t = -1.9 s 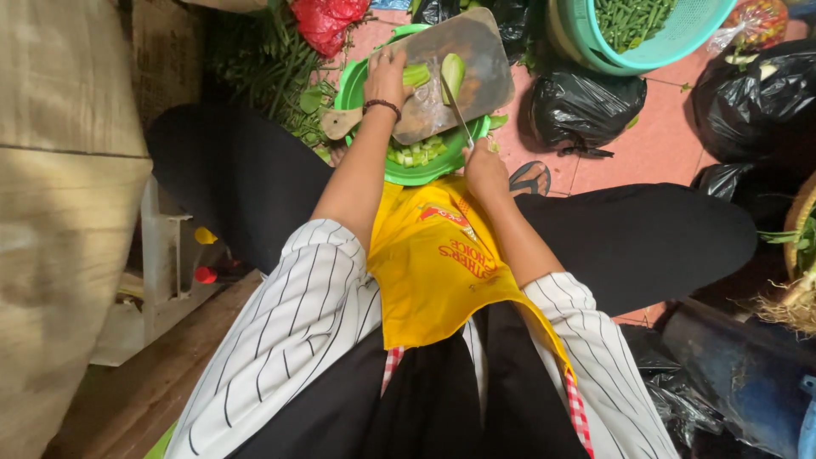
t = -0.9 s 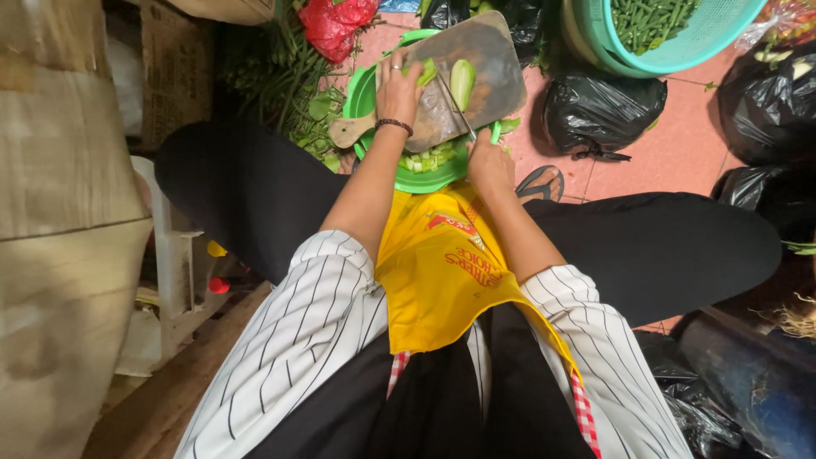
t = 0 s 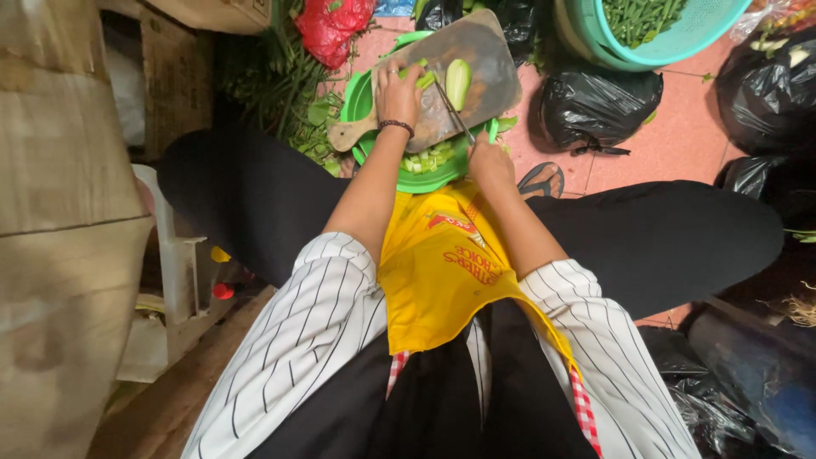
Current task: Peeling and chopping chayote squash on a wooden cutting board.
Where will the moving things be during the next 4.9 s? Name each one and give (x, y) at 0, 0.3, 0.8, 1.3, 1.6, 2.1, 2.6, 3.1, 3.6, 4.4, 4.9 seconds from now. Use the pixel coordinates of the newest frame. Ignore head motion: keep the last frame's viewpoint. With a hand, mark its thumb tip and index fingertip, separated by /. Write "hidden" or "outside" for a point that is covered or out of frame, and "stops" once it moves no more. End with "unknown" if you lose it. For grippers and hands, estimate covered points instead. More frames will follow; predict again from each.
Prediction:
kitchen knife: (456, 115) (470, 79) (447, 70) (459, 113) (454, 113) (448, 107) (451, 119) (450, 120) (443, 117) (450, 121) (452, 121)
sliced chayote half: (423, 78) (417, 86) (421, 89) (426, 93) (431, 94) stops
left hand: (418, 93)/(421, 74) (417, 106)/(408, 70) (412, 111)/(413, 77) (422, 112)/(417, 81) (425, 108)/(429, 81) (423, 105)/(427, 78) (424, 107)/(421, 79) (425, 104)/(421, 78) (422, 104)/(420, 82) (424, 104)/(416, 83) (415, 101)/(414, 82)
right hand: (469, 145)/(483, 143) (479, 122)/(494, 119) (456, 85)/(451, 104) (468, 147)/(482, 145) (465, 147)/(479, 147) (463, 141)/(476, 139) (463, 152)/(478, 152) (462, 150)/(476, 149) (455, 149)/(471, 149) (464, 156)/(480, 156) (467, 157)/(483, 157)

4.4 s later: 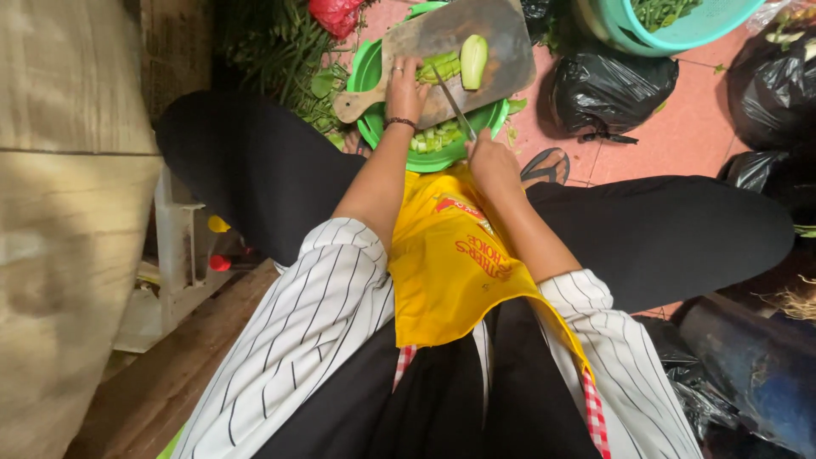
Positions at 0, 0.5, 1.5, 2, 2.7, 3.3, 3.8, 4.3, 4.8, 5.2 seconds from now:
kitchen knife: (455, 107) (457, 108) (450, 104) (465, 119) (450, 132) (452, 130) (452, 117) stops
small chayote end piece: hidden hidden hidden hidden (399, 68) (397, 71) (396, 73) (409, 86) (420, 98) (424, 85)
left hand: (428, 88)/(420, 66) (418, 85)/(418, 64) (425, 88)/(418, 75) (431, 100)/(434, 83) (422, 104)/(414, 92) (426, 103)/(423, 89) (382, 69)/(384, 56) (415, 92)/(419, 67) (420, 93)/(409, 81) (426, 97)/(424, 77)
right hand: (468, 145)/(483, 146) (471, 147)/(487, 147) (468, 145)/(483, 145) (478, 157)/(494, 158) (464, 165)/(478, 165) (465, 165)/(479, 165) (464, 155)/(473, 160) (467, 151)/(479, 155) stops

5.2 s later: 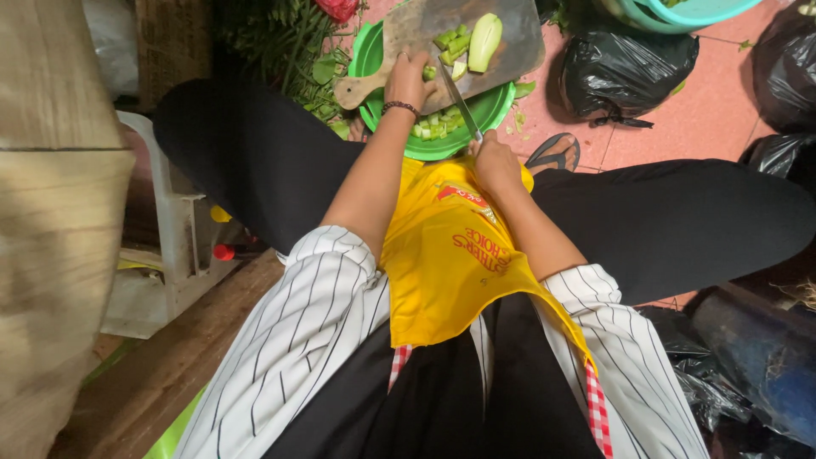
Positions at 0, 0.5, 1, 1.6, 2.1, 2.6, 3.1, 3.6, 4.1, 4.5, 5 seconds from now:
kitchen knife: (460, 103) (462, 103) (459, 106) (453, 102) (450, 108) (451, 112) (488, 109) (476, 138) (488, 126) (482, 135) (466, 83)
sliced chayote half: (453, 43) (453, 43) (453, 43) (453, 43) (453, 43) (453, 43) (453, 64) (435, 118) hidden hidden hidden
pale green chayote half: (485, 42) (485, 42) (485, 42) (485, 42) (485, 42) (485, 42) (485, 42) (485, 42) (459, 41) (423, 37) (450, 63)
left hand: (431, 85)/(429, 63) (434, 85)/(434, 55) (435, 80)/(429, 66) (417, 80)/(418, 67) (423, 82)/(415, 68) (421, 80)/(414, 64) (436, 74)/(456, 50) (422, 76)/(423, 63) (459, 43)/(449, 23) (404, 42)/(408, 14) (441, 61)/(407, 22)
right hand: (472, 142)/(486, 145) (475, 140)/(488, 144) (474, 143)/(490, 144) (467, 136)/(474, 143) (462, 139)/(478, 141) (472, 137)/(482, 139) (503, 139)/(518, 139) (508, 156)/(514, 150) (514, 146)/(524, 139) (492, 141)/(497, 132) (479, 122)/(492, 122)

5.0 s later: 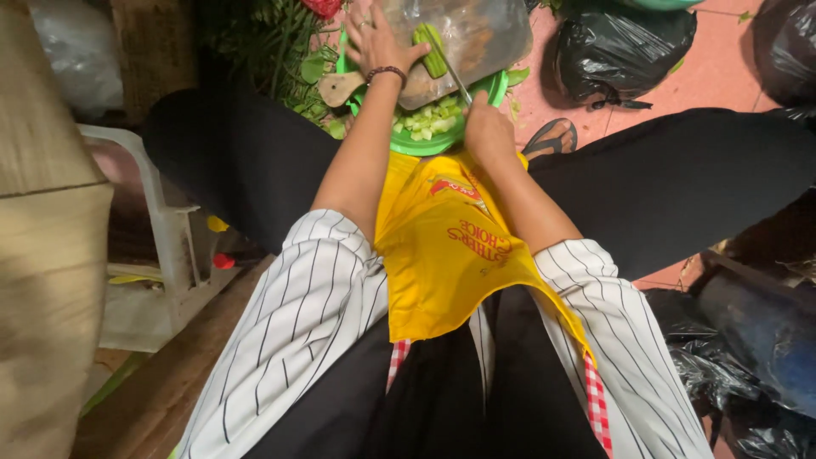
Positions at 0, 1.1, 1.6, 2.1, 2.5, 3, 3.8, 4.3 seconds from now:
kitchen knife: (451, 70) (453, 76) (465, 111) (463, 74) (466, 62) (466, 24) (460, 20) (461, 12)
pale green chayote half: (431, 51) (430, 43) (427, 62) (428, 48) (430, 51) (423, 45) (427, 38) (427, 29)
wooden cutting board: (450, 41) (450, 41) (450, 41) (450, 41) (450, 41) (440, 37) (442, 29) (439, 28)
left hand: (425, 50)/(387, 12) (431, 48)/(389, 1) (422, 64)/(441, 44) (421, 70)/(420, 35) (432, 73)/(413, 34) (426, 60)/(417, 33) (418, 49)/(403, 22) (426, 50)/(408, 24)
right hand: (467, 110)/(480, 109) (471, 111)/(478, 103) (484, 146)/(495, 145) (477, 118)/(488, 116) (476, 111)/(488, 105) (478, 62)/(480, 50) (466, 53)/(469, 44) (466, 51)/(470, 41)

